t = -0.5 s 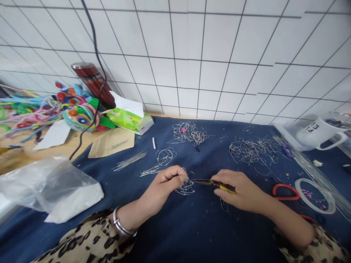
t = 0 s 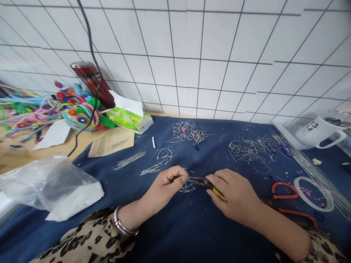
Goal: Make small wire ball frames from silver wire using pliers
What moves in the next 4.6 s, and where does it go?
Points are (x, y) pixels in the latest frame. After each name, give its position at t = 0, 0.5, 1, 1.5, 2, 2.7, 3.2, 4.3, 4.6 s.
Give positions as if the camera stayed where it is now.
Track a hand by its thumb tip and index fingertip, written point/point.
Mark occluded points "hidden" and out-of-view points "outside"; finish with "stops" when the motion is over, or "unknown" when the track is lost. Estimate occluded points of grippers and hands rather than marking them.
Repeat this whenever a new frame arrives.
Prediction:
right hand: (212, 189)/(207, 180) (213, 189)/(208, 178) (213, 189)/(208, 178) (212, 189)/(208, 178) (212, 189)/(208, 178) (211, 189)/(207, 179) (210, 188)/(206, 181) (209, 192)/(205, 191) (210, 192)/(205, 183)

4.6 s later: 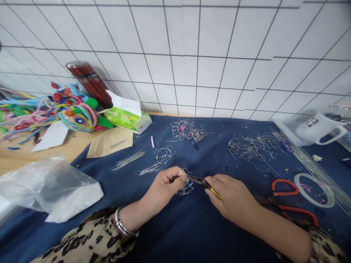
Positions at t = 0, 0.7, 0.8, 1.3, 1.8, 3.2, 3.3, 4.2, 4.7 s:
right hand: (209, 190)/(205, 181) (210, 189)/(205, 178) (209, 188)/(205, 178) (210, 189)/(205, 180) (209, 189)/(205, 181) (207, 189)/(207, 192) (207, 189)/(206, 193) (206, 193)/(206, 193) (209, 191)/(205, 181)

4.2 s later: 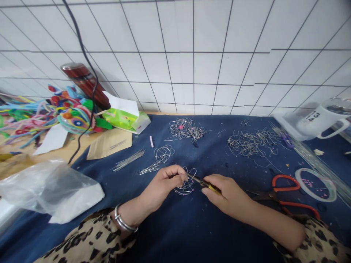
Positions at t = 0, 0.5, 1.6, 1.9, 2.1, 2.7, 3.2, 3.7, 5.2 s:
left hand: (187, 178)/(186, 181) (186, 178)/(186, 182) (186, 176)/(186, 181) (187, 175)/(187, 181) (187, 175)/(186, 181) (185, 172)/(183, 180) stops
right hand: (205, 190)/(205, 191) (208, 189)/(204, 178) (209, 187)/(204, 176) (209, 187)/(204, 183) (208, 188)/(205, 191) (209, 188)/(204, 177) (206, 187)/(203, 177) (207, 187)/(204, 176) (205, 185)/(206, 191)

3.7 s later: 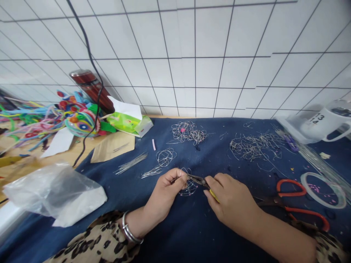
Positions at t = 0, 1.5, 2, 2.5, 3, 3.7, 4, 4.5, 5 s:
left hand: (187, 175)/(186, 183) (187, 177)/(186, 185) (188, 178)/(186, 185) (186, 176)/(186, 183) (187, 178)/(187, 183) (186, 181)/(188, 184) (187, 181)/(189, 183) (187, 181)/(188, 185) (189, 183)/(190, 187)
right hand: (209, 191)/(206, 181) (207, 190)/(208, 196) (207, 190)/(208, 198) (209, 190)/(205, 181) (210, 191)/(207, 182) (209, 194)/(211, 191) (209, 193)/(212, 191) (211, 195)/(214, 192) (211, 195)/(216, 194)

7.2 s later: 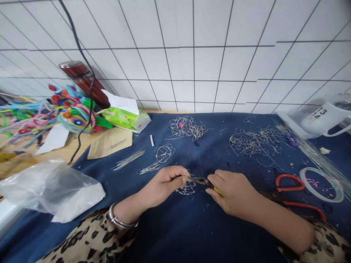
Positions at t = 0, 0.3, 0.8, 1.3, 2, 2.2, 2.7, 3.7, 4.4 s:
silver wire ball frame with pink beads: (186, 183) (183, 188) (182, 202) (187, 194) (187, 186) (188, 183) (188, 181) (190, 181) (190, 183)
left hand: (186, 177)/(187, 185) (186, 181)/(187, 187) (187, 191)/(186, 194) (191, 184)/(190, 190) (189, 177)/(187, 185) (189, 176)/(186, 186) (188, 177)/(188, 184) (190, 178)/(191, 185) (190, 180)/(191, 187)
right hand: (210, 190)/(211, 186) (210, 189)/(210, 184) (217, 186)/(209, 179) (211, 186)/(210, 180) (210, 186)/(208, 179) (211, 185)/(209, 178) (211, 185)/(209, 176) (211, 191)/(220, 198) (210, 192)/(214, 201)

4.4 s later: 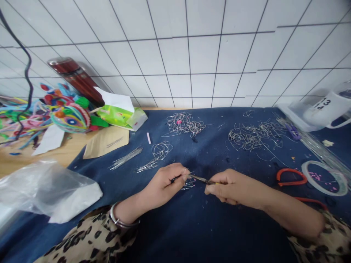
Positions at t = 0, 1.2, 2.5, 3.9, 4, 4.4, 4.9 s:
yellow-handled needle-nose pliers: (209, 182) (211, 179) (208, 178) (209, 179) (209, 179) (209, 176) (212, 172)
right hand: (208, 189)/(213, 198) (212, 185)/(208, 175) (215, 179)/(208, 171) (210, 186)/(205, 182) (210, 186)/(205, 182) (211, 185)/(206, 178) (214, 179)/(209, 173)

